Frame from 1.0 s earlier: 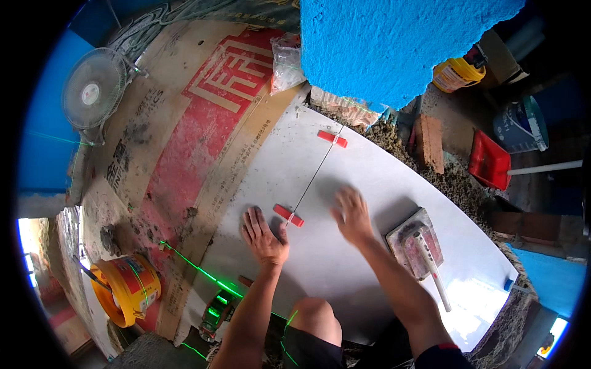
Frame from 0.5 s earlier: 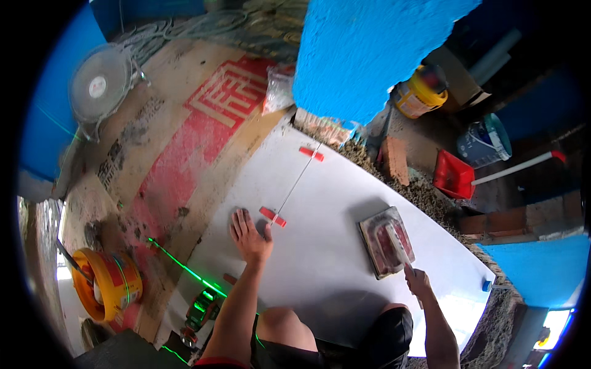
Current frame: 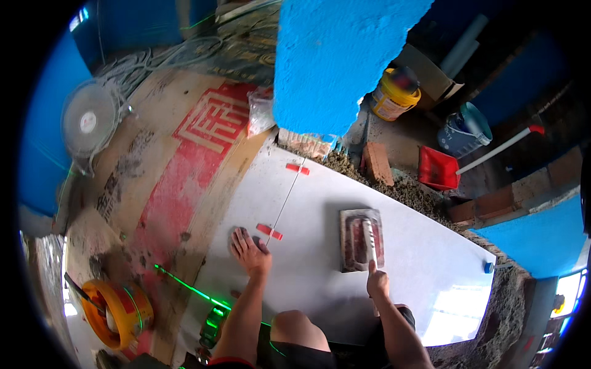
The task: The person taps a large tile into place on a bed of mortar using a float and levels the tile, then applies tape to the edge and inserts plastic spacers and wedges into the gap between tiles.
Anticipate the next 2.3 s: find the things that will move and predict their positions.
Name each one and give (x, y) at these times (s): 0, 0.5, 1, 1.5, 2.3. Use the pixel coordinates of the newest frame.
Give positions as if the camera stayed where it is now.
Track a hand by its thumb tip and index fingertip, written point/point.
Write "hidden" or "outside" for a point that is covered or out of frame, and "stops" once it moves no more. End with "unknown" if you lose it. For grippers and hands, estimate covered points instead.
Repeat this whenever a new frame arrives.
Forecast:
left hand: (259, 240)/(243, 230) (240, 231)/(230, 221) (236, 227)/(229, 215) (291, 254)/(285, 239) (303, 251)/(304, 238)
right hand: (375, 262)/(372, 279) (353, 262)/(353, 269) (422, 318)/(429, 321) (400, 316)/(422, 314) (407, 308)/(422, 305)

